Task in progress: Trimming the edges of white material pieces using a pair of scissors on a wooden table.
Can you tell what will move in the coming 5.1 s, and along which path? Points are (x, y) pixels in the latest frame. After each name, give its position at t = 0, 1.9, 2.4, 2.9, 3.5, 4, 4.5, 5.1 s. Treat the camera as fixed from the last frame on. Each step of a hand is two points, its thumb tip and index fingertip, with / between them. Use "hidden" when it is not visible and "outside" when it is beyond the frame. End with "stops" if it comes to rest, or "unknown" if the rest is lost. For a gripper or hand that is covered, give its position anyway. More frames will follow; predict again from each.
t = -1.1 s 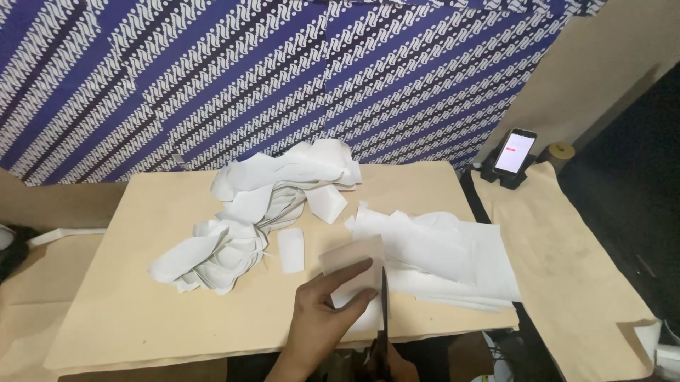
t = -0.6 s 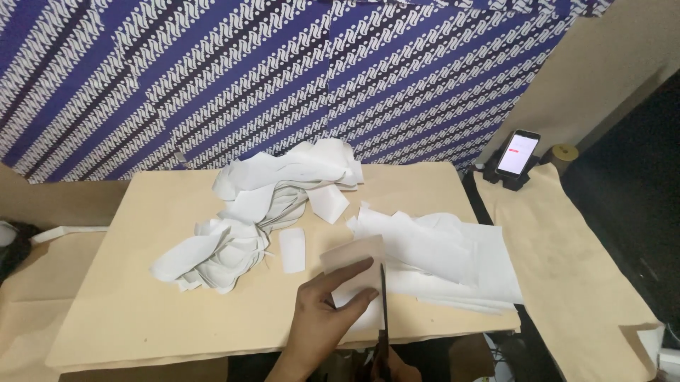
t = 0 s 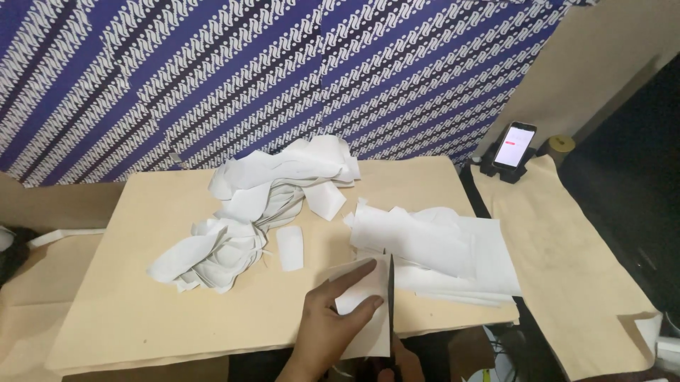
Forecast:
black scissors: (391, 329) hidden (369, 320) (373, 322) (375, 328) (376, 327) (380, 326) (381, 326)
small white material piece: (363, 302) (340, 288) (317, 291) (319, 303) (318, 292) (320, 292) (327, 292) (335, 296)
left hand: (376, 299)/(374, 265) (322, 256)/(341, 258) (356, 274)/(340, 268) (359, 283)/(345, 279) (359, 281)/(362, 301) (360, 281)/(350, 266) (362, 286)/(364, 281) (367, 290)/(365, 271)

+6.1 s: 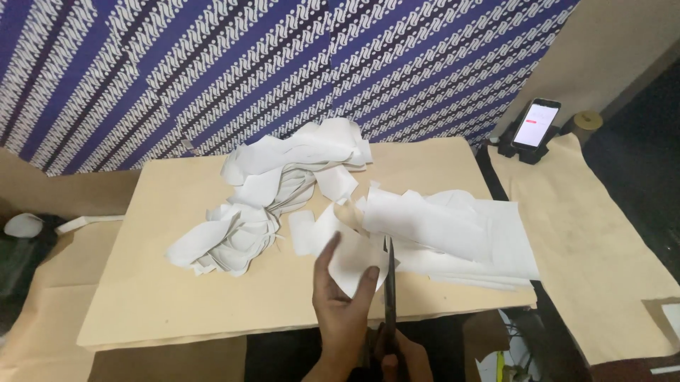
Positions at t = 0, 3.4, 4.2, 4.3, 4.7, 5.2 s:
black scissors: (390, 308) (403, 306) (392, 322) stops
small white material piece: (351, 255) (376, 276) (331, 288) (334, 289) stops
left hand: (373, 270)/(334, 239) (388, 288)/(386, 241) (328, 283)/(366, 277) (332, 284)/(369, 279) (337, 286)/(374, 282) (340, 286)/(372, 280)
right hand: (391, 353)/(379, 360) (393, 324)/(387, 325) (411, 360)/(385, 354) (392, 316)/(393, 348) (395, 312)/(393, 348) (394, 329)/(399, 351)

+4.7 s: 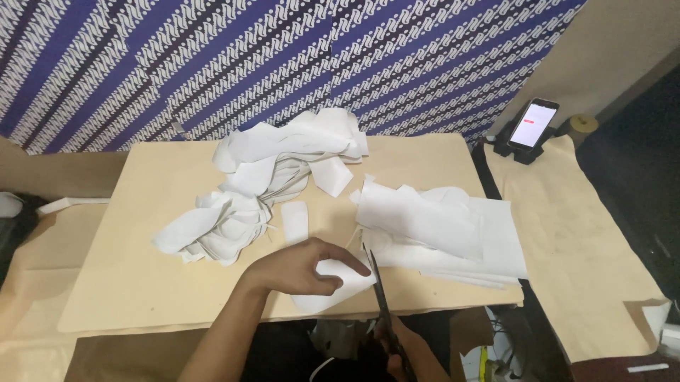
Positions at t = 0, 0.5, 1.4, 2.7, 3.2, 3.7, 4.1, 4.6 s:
black scissors: (384, 312) (383, 314) (413, 318) (467, 330) (464, 285) (432, 272) (385, 314) (387, 318)
small white material piece: (331, 284) (330, 284) (293, 253) (298, 221) stops
white material sheet: (419, 220) (419, 220) (419, 220) (387, 205) (361, 285) (345, 258) (285, 247) (321, 261)
left hand: (329, 280)/(366, 277) (332, 280)/(364, 275) (280, 243)/(285, 242) (372, 182)/(362, 193) (306, 265)/(330, 260) (364, 271)/(344, 256) (351, 256)/(342, 242) (371, 278)/(354, 253)
right hand: (384, 306)/(381, 341) (382, 322)/(386, 344) (400, 336)/(409, 340) (456, 343)/(454, 339) (414, 294)/(433, 292) (406, 284)/(400, 273) (379, 345)/(367, 325) (390, 357)/(370, 314)

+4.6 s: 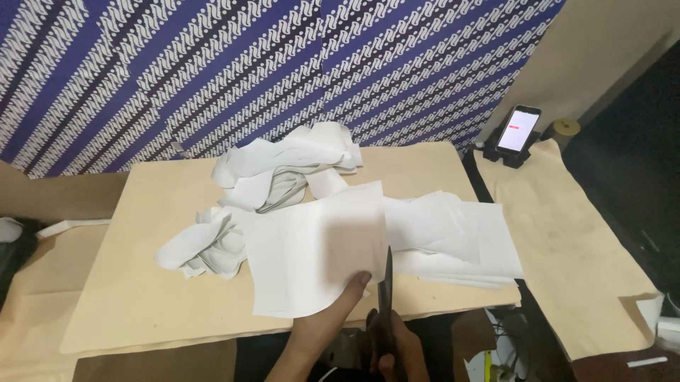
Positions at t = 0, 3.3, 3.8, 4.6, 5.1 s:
black scissors: (385, 316) (403, 304) (399, 306) stops
white material sheet: (317, 250) (334, 286) (317, 268) (305, 253) (304, 230)
left hand: (366, 274)/(350, 253) (375, 312)/(350, 294) (367, 289)/(340, 268) (353, 295)/(338, 259) (337, 280)/(327, 242)
right hand: (389, 351)/(369, 315) (386, 320)/(376, 325) (379, 318)/(373, 336) (390, 327)/(390, 327) (382, 338)/(387, 351)

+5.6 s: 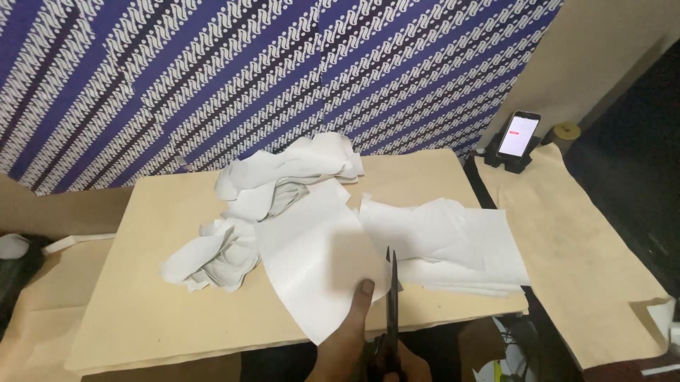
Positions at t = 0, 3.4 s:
white material sheet: (322, 260) (367, 254)
left hand: (365, 278)/(331, 268) (376, 281)/(368, 241)

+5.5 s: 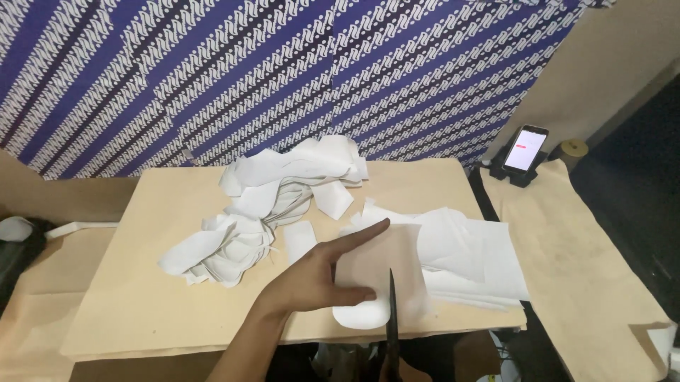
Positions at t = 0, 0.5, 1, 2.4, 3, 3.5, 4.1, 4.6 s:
black scissors: hidden hidden (398, 332) (386, 330) (383, 329) (394, 333) (394, 334) (409, 340)
white material sheet: (374, 274) (374, 272) (380, 290) (370, 288) (315, 284) (346, 288) (361, 291) (308, 246)
left hand: (372, 295)/(384, 226) (371, 292)/(381, 222) (381, 308)/(392, 233) (377, 301)/(381, 243) (347, 264)/(319, 264) (382, 283)/(351, 259) (395, 287)/(400, 286) (386, 272)/(384, 267)

